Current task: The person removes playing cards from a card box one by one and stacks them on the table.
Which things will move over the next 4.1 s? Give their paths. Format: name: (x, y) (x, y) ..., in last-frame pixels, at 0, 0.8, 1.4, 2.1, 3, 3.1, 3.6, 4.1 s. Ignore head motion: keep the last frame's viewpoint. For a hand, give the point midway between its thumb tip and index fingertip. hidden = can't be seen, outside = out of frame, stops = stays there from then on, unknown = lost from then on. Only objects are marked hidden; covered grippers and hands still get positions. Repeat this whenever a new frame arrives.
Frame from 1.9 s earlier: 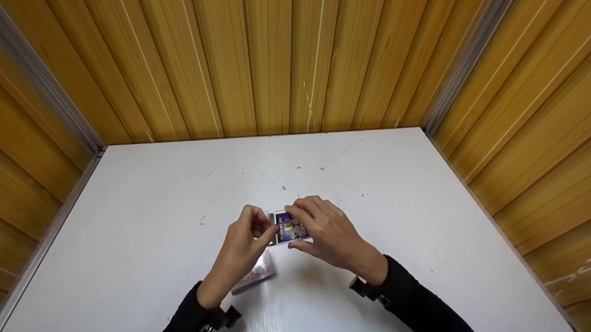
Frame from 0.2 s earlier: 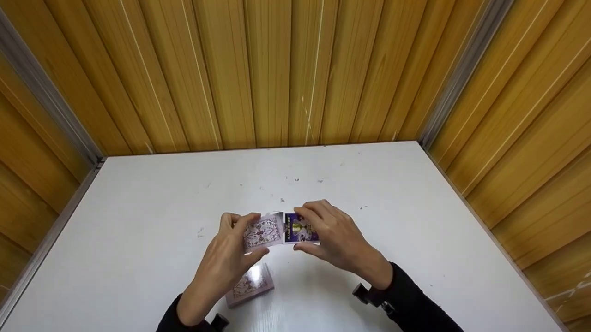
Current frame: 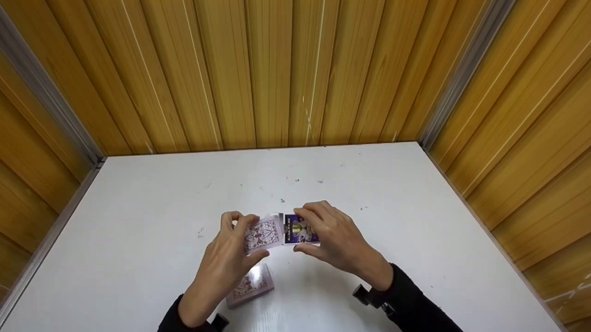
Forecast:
purple card box: (300, 229) (309, 220) (309, 220) (308, 222) (308, 223) (308, 223) (310, 229) (299, 243)
red-backed playing card: (262, 234) (254, 247) (260, 273) (262, 277) (261, 279) (261, 279) (261, 280) hidden
left hand: (268, 240) (259, 253) (259, 281) (256, 283) (250, 286) (249, 286) (259, 273) (280, 250)
right hand: (299, 234) (308, 225) (308, 226) (307, 227) (307, 228) (307, 228) (309, 234) (301, 248)

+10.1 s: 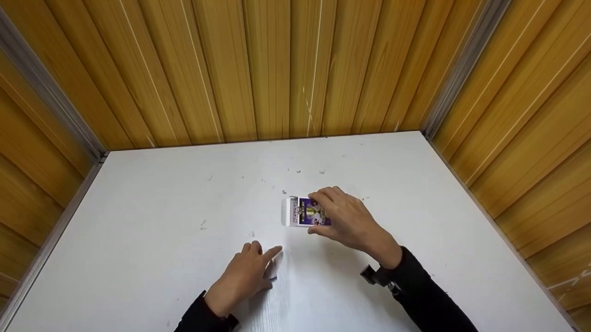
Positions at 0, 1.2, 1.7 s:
left hand: (281, 271) (279, 277) (276, 253)

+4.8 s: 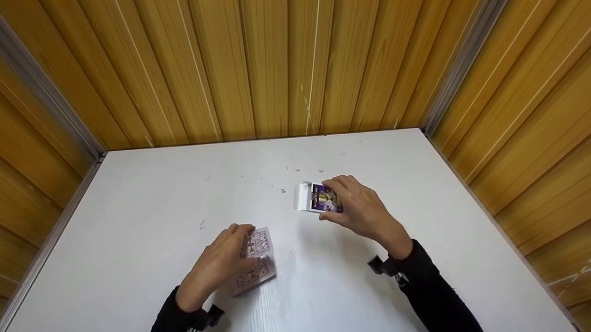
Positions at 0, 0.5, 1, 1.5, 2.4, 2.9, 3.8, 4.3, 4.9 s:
purple card box: (325, 199) (324, 201) (324, 201) (323, 202) (318, 207) (301, 226) (291, 237) (292, 234) (302, 223)
red-backed playing card: (255, 244) (260, 265) (262, 268) (264, 267) (257, 271) stops
left hand: (260, 250) (255, 270) (253, 272) (254, 273) (266, 249) (273, 235) (276, 242) (274, 240) (265, 230)
right hand: (326, 206) (325, 206) (324, 206) (324, 207) (319, 212) (301, 230) (291, 241) (292, 239) (300, 228)

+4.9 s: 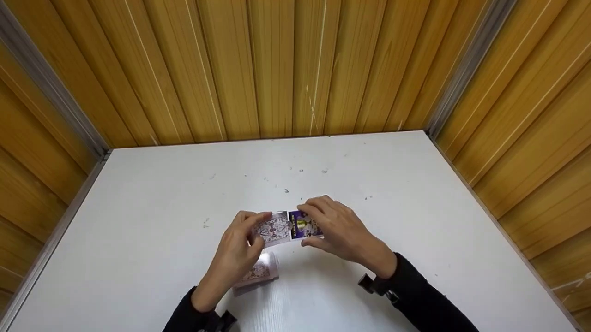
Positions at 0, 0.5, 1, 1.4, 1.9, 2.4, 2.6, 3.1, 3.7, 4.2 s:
purple card box: (306, 224) (304, 225) (316, 210) (318, 207) (317, 209) stops
red-backed playing card: (272, 230) (270, 232) (257, 230) (259, 255) (264, 264) stops
left hand: (269, 230) (275, 236) (261, 234) (261, 262) (261, 269) (260, 272) (260, 271) (264, 273) (261, 274) (265, 277)
right hand: (304, 229) (303, 229) (316, 216) (318, 213) (317, 215) stops

